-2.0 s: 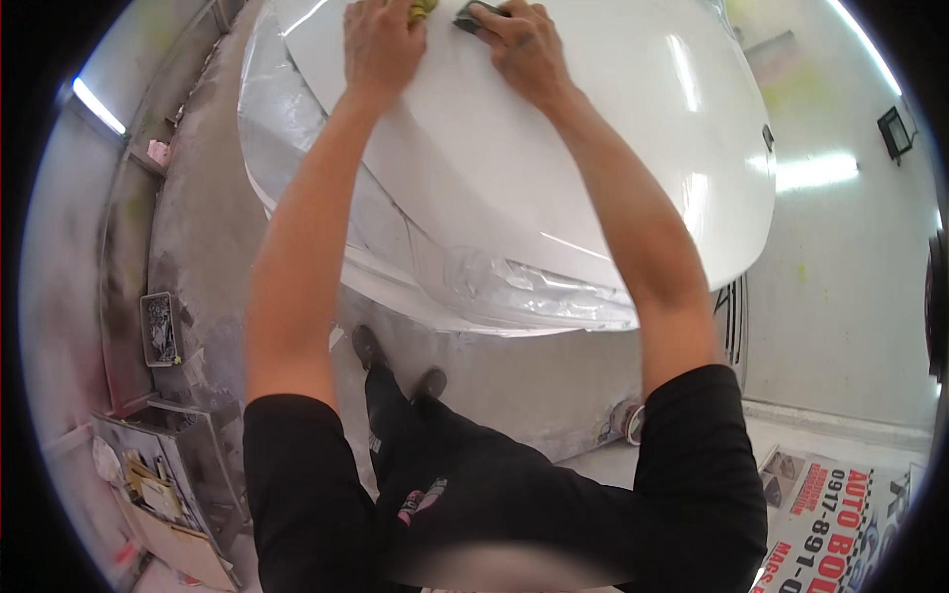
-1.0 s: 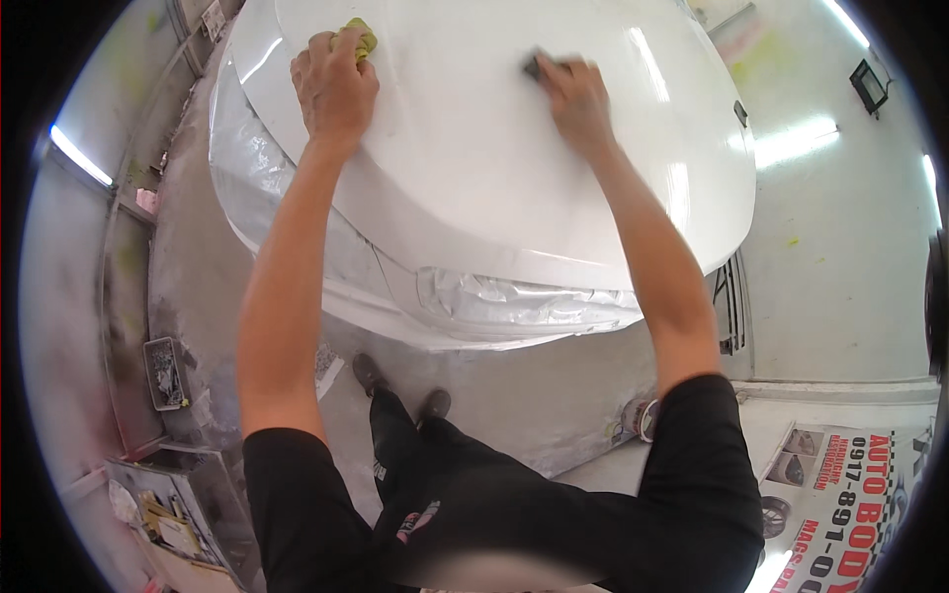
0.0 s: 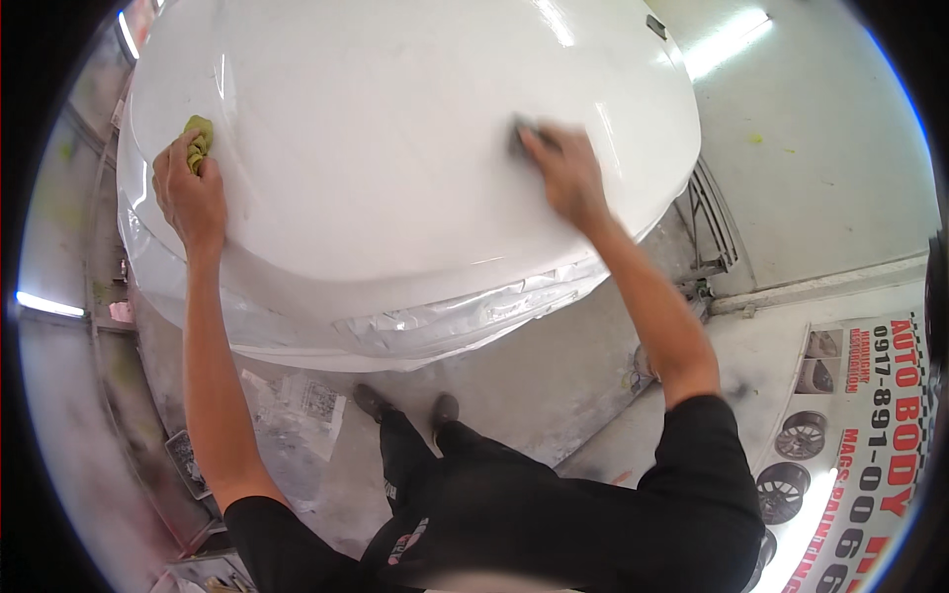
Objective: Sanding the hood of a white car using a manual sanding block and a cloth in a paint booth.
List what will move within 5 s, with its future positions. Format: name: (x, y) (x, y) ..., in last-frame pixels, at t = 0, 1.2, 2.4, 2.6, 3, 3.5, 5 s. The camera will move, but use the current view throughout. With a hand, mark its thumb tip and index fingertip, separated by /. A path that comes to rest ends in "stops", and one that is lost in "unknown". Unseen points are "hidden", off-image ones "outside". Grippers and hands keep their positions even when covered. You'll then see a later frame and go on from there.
yellow-green cloth: (197, 141) (185, 149) (176, 156) (175, 161) (185, 159) (196, 153) (266, 42)
black sanding block: (529, 139) (493, 49) (563, 137) (593, 188) (596, 184) (568, 131) (586, 427)
sandpaper sheet with brown backing: (529, 139) (493, 49) (563, 137) (593, 188) (596, 184) (568, 131) (586, 427)
left hand: (202, 162)/(197, 133) (188, 165)/(183, 139) (184, 177)/(180, 149) (184, 183)/(177, 157) (191, 181)/(185, 154) (199, 174)/(194, 145) (287, 42)/(274, 25)
right hand: (543, 154)/(522, 132) (519, 65)/(501, 54) (575, 158)/(558, 135) (602, 196)/(586, 174) (602, 181)/(587, 156) (572, 144)/(559, 120) (585, 423)/(585, 426)

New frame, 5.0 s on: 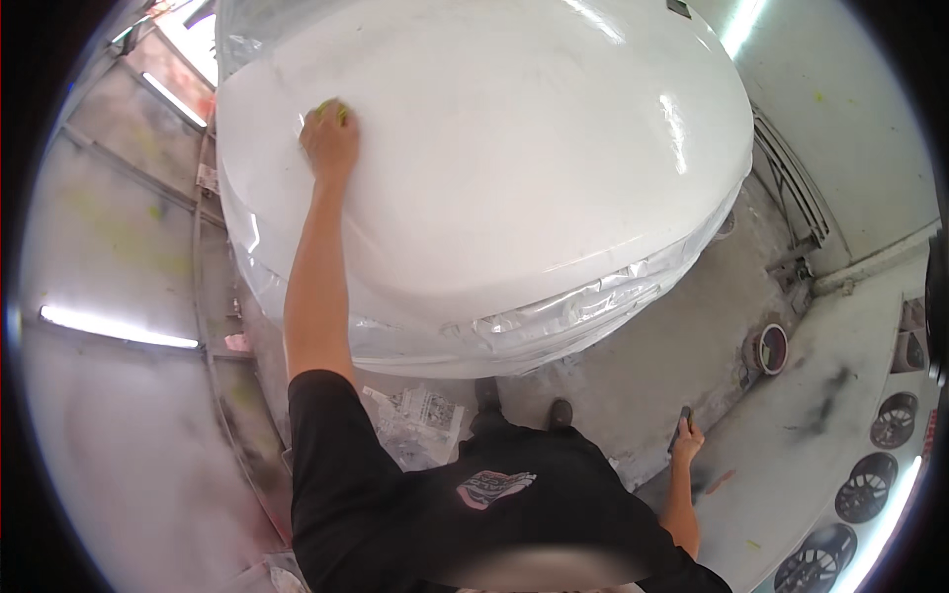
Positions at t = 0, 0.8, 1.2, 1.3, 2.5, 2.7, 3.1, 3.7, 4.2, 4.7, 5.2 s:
yellow-green cloth: (338, 113) (307, 86) (440, 31) (558, 56) (692, 167) (659, 183) (359, 91) (681, 218) (412, 110) (674, 202) (420, 207)
black sanding block: (685, 421) (642, 250) (636, 252) (636, 250) (627, 250) (654, 338) (624, 508) (648, 444) (659, 445) (642, 441) (649, 450)
sandpaper sheet with brown backing: (685, 421) (642, 250) (636, 252) (636, 250) (627, 250) (654, 338) (624, 508) (648, 444) (659, 445) (642, 441) (649, 450)
left hand: (357, 110)/(340, 97) (318, 80)/(310, 71) (456, 44)/(451, 43) (559, 81)/(561, 74) (674, 175)/(681, 172) (629, 189)/(656, 186) (378, 89)/(373, 75) (649, 231)/(670, 223) (436, 126)/(423, 104) (650, 219)/(660, 201) (443, 227)/(433, 204)
right hand: (685, 416)/(685, 420) (639, 269)/(651, 246) (631, 272)/(644, 247) (632, 270)/(647, 247) (617, 278)/(633, 252) (648, 358)/(661, 339) (625, 505)/(628, 506) (649, 450)/(656, 445) (658, 447)/(660, 449) (643, 445)/(648, 441) (652, 455)/(653, 456)

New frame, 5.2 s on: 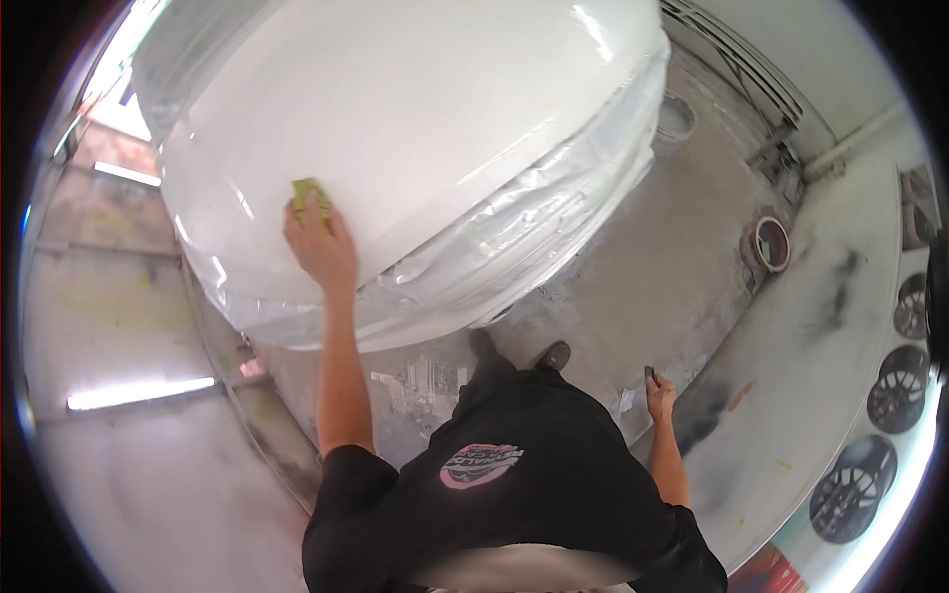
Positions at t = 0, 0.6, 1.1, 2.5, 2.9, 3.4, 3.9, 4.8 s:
yellow-green cloth: (308, 197) (584, 116) (355, 252) (217, 224) stops
black sanding block: (649, 375) (633, 363) (616, 328) (305, 233) (272, 244) (267, 228) (272, 217) outside
sandpaper sheet with brown backing: (649, 375) (633, 363) (616, 328) (305, 233) (272, 244) (263, 224) (266, 193) (199, 215)
left hand: (338, 206)/(323, 189) (573, 152)/(580, 136) (375, 268)/(368, 249) (251, 260)/(245, 235) (268, 242)/(275, 220) (269, 232)/(280, 219) (261, 222)/(279, 214) (176, 233)/(187, 226)
right hand: (654, 379)/(656, 381) (637, 366)/(640, 364) (617, 332)/(620, 330) (308, 257)/(305, 224) (269, 241)/(266, 218) (280, 242)/(251, 214) (279, 234)/(266, 197) outside

